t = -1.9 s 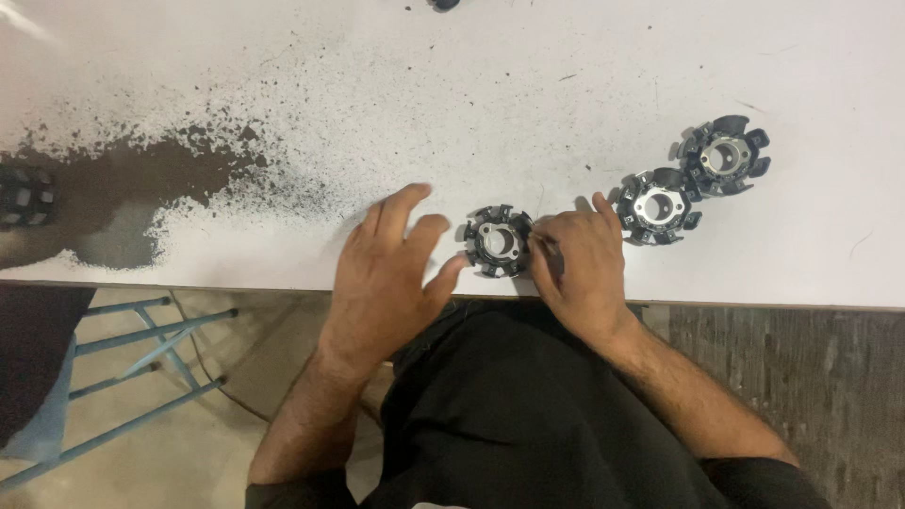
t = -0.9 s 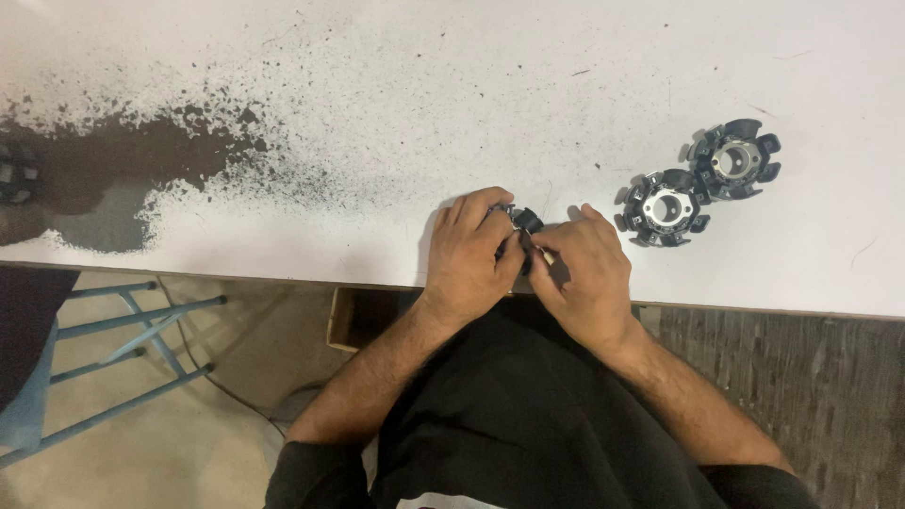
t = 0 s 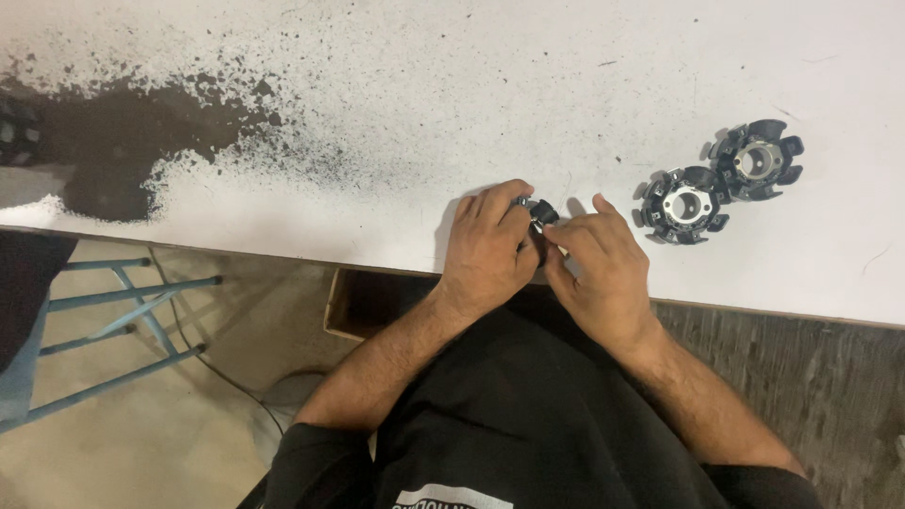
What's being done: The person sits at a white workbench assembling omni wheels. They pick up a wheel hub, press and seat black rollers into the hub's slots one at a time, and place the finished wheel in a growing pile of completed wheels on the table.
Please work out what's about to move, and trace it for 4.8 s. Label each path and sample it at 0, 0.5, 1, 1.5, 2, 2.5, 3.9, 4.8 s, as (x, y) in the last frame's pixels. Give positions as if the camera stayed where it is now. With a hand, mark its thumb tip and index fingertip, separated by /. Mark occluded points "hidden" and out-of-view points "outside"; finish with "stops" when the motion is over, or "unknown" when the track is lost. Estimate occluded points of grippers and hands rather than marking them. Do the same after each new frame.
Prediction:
small blade tool with pale handle: (559, 247) (565, 238) (561, 229) (554, 247) (546, 250) (551, 255) (610, 225) (598, 250)
black wheel hub with metal center: (525, 232) (521, 232) (519, 234) (524, 238) (526, 238) (533, 237) (719, 182) (719, 182)
black wheel hub with metal center: hidden outside outside outside outside outside (541, 201) (578, 239)
left hand: (527, 232)/(526, 221) (519, 234)/(506, 210) (507, 220)/(512, 208) (509, 229)/(512, 211) (501, 242)/(505, 230) (511, 243)/(515, 231) (536, 248)/(527, 129) (550, 270)/(547, 244)
right hand: (552, 246)/(550, 233) (555, 234)/(561, 221) (548, 230)/(556, 219) (538, 249)/(547, 236) (537, 251)/(543, 239) (537, 249)/(545, 235) (599, 232)/(614, 219) (583, 248)/(598, 235)

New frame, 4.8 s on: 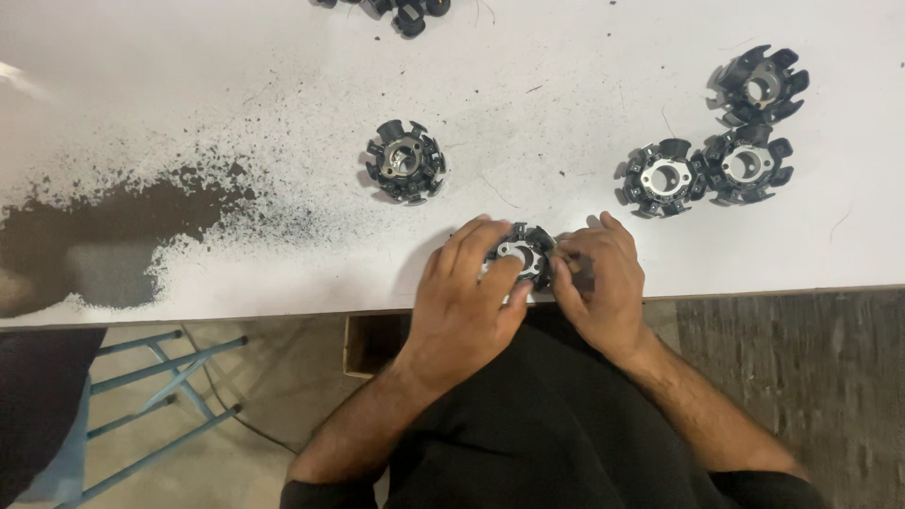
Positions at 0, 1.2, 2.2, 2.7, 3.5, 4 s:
small blade tool with pale handle: (567, 260) (554, 269) (558, 256) (557, 254) (553, 254) (543, 270)
left hand: (522, 287)/(512, 264) (524, 259)/(516, 255) (509, 254)/(499, 230) (517, 249)/(508, 230) (498, 249)/(500, 236) (504, 252)/(502, 240)
right hand: (554, 260)/(563, 246) (543, 269)/(548, 256) (548, 253)/(556, 245) (547, 252)/(552, 244) (541, 255)/(548, 243) (532, 273)/(536, 261)

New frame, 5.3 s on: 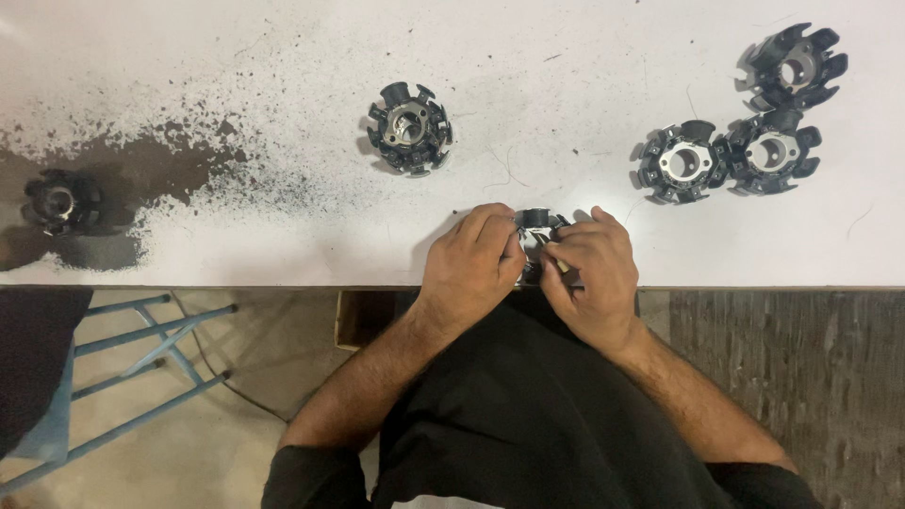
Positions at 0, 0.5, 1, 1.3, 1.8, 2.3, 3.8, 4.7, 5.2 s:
small blade tool with pale handle: (556, 262) (555, 263) (551, 261) (629, 214) (668, 165) (544, 259) (540, 256) (538, 230) (541, 233)
black wheel hub with metal center: (683, 161) (683, 161) (683, 161) (683, 161) (722, 123) (731, 119) stops
black wheel hub with metal center: (532, 246) (531, 248) (526, 251) (594, 214) (637, 165) (648, 165) stops
black wheel hub with metal center: (409, 124) (409, 124) (409, 124) (413, 121) (499, 238) stops
left hand: (512, 238)/(508, 228) (507, 249)/(508, 235) (505, 245)/(504, 232) (449, 155)/(374, 53) (494, 274)/(550, 177) (505, 248)/(498, 231) (499, 235)/(490, 229) (492, 242)/(492, 229) (496, 233)/(498, 217)
right hand: (545, 257)/(553, 249) (543, 258)/(550, 250) (544, 255)/(544, 246) (617, 213)/(623, 205) (658, 165)/(669, 158) (534, 262)/(543, 249) (535, 259)/(536, 245) (528, 238)/(535, 222) (529, 239)/(534, 224)

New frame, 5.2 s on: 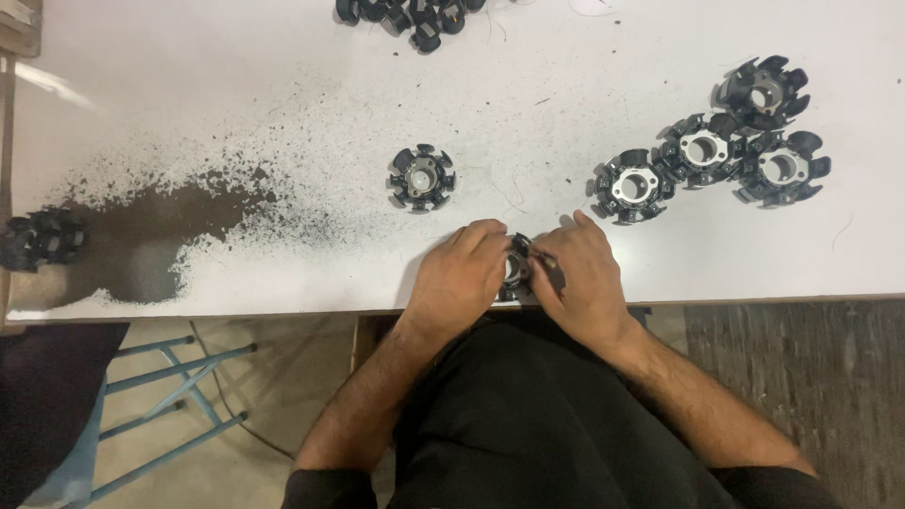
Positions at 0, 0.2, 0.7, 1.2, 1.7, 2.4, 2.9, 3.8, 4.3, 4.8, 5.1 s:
small blade tool with pale handle: (543, 257) (539, 275) (537, 282) (584, 271) (689, 203) (551, 269) (546, 268) (561, 263) (553, 255) (549, 255) (547, 265)
black wheel hub with metal center: (508, 267) (514, 270) (515, 273) (556, 265) (661, 199) stops
black wheel hub with metal center: (421, 178) (421, 178) (421, 178) (421, 178) (486, 214) (512, 260) stops
left hand: (501, 259)/(503, 244) (498, 261)/(497, 247) (505, 279)/(501, 263) (500, 259)/(485, 238) (499, 248)/(487, 164) (512, 260)/(505, 250) (522, 258)/(514, 252) (477, 226)/(462, 221) (497, 247)/(491, 237) (493, 250)/(489, 236) (503, 250)/(499, 236)
right hand: (533, 264)/(536, 248) (529, 279)/(530, 265) (529, 286)/(528, 270) (577, 266)/(576, 256) (676, 201)/(687, 190) (542, 271)/(544, 258) (541, 271)/(542, 258) (549, 259)/(555, 247) (544, 257)/(548, 247) (537, 257)/(542, 246) (534, 264)/(538, 255)

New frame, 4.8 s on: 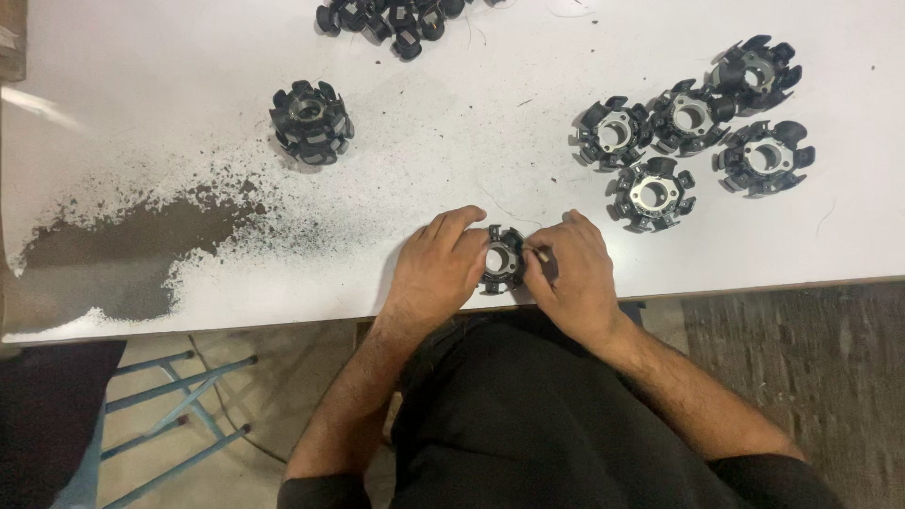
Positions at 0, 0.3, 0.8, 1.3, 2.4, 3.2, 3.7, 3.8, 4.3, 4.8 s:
small blade tool with pale handle: (540, 254) (538, 264) (532, 271) (530, 275) (532, 278) (537, 282) (618, 222) (649, 194) (688, 186) (636, 218)
black wheel hub with metal center: (765, 157) (765, 157) (765, 157) (765, 157) (765, 157) (765, 157) (765, 157) (767, 158) (843, 129) (843, 129)
black wheel hub with metal center: (652, 194) (652, 194) (652, 194) (652, 194) (652, 194) (652, 194) (663, 189) (689, 172) (762, 118) (762, 118)
black wheel hub with metal center: (496, 260) (501, 264) (504, 268) (507, 268) (508, 273) (510, 271) (580, 217) (611, 194) (672, 134) (672, 134)
black wheel hub with metal center: (308, 112) (308, 112) (308, 112) (308, 112) (308, 112) (308, 112) (308, 112) (308, 112) (372, 162) (460, 225)
black wheel hub with metal center: (312, 127) (312, 127) (312, 127) (312, 127) (312, 127) (312, 127) (312, 127) (312, 127) (382, 166) (395, 177)
black wheel hub with metal center: (317, 143) (317, 143) (317, 143) (317, 143) (317, 143) (317, 143) (317, 143) (317, 143) (391, 172) (400, 194)
left hand: (484, 252)/(480, 238) (494, 251)/(490, 238) (485, 263)/(481, 254) (490, 258)/(485, 250) (492, 264)/(488, 257) (495, 266)/(489, 257) (382, 205)/(353, 189) (322, 165)/(258, 139) (400, 227)/(357, 109) (515, 257)/(459, 167)
right hand: (528, 257)/(532, 246) (525, 264)/(528, 255) (521, 275)/(523, 262) (524, 277)/(524, 265) (522, 279)/(523, 269) (524, 277)/(526, 268) (606, 219)/(607, 207) (637, 193)/(640, 183) (684, 196)/(702, 192) (630, 230)/(653, 215)

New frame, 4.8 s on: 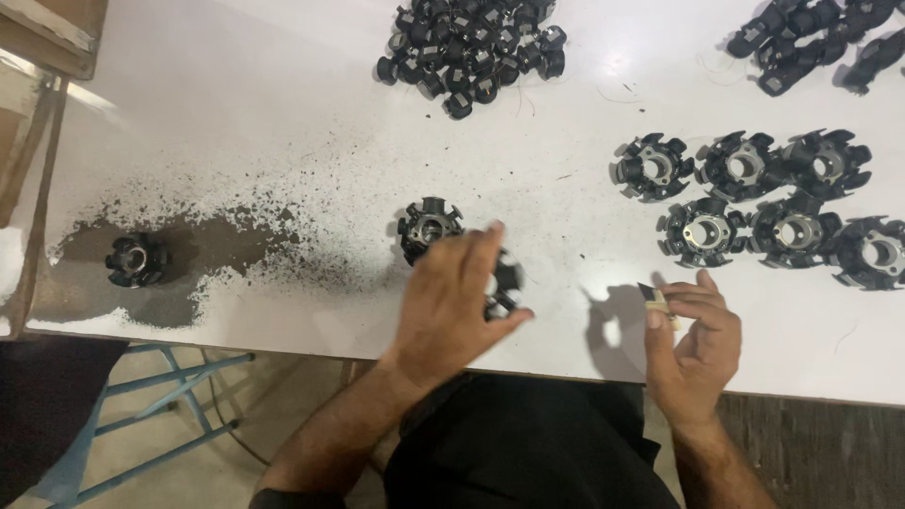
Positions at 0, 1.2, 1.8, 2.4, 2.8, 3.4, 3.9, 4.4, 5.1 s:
small blade tool with pale handle: (658, 303) (565, 340) (568, 338) (568, 335) (575, 326) (558, 339) (556, 341) (559, 334) (661, 313)
black wheel hub with metal center: (485, 284) (534, 316) (537, 318) (540, 318) (534, 318) (531, 324) (534, 328) (544, 330) (701, 294)
black wheel hub with metal center: (430, 229) (430, 229) (430, 229) (430, 229) (430, 229) (430, 229) (430, 229) (430, 229) (524, 316)
left hand: (533, 321)/(493, 232) (531, 321)/(532, 310) (538, 321)/(531, 313) (537, 319)/(532, 310) (533, 308)/(532, 289) (522, 311)/(523, 296) (516, 322)/(516, 306) (520, 326)/(521, 310) (543, 348)/(528, 267)
right hand: (650, 312)/(675, 304) (553, 338)/(562, 328) (557, 335)/(566, 324) (562, 336)/(566, 325) (566, 321)/(573, 313) (550, 334)/(555, 328) (547, 336)/(552, 328) (555, 335)/(559, 323) (659, 319)/(675, 316)

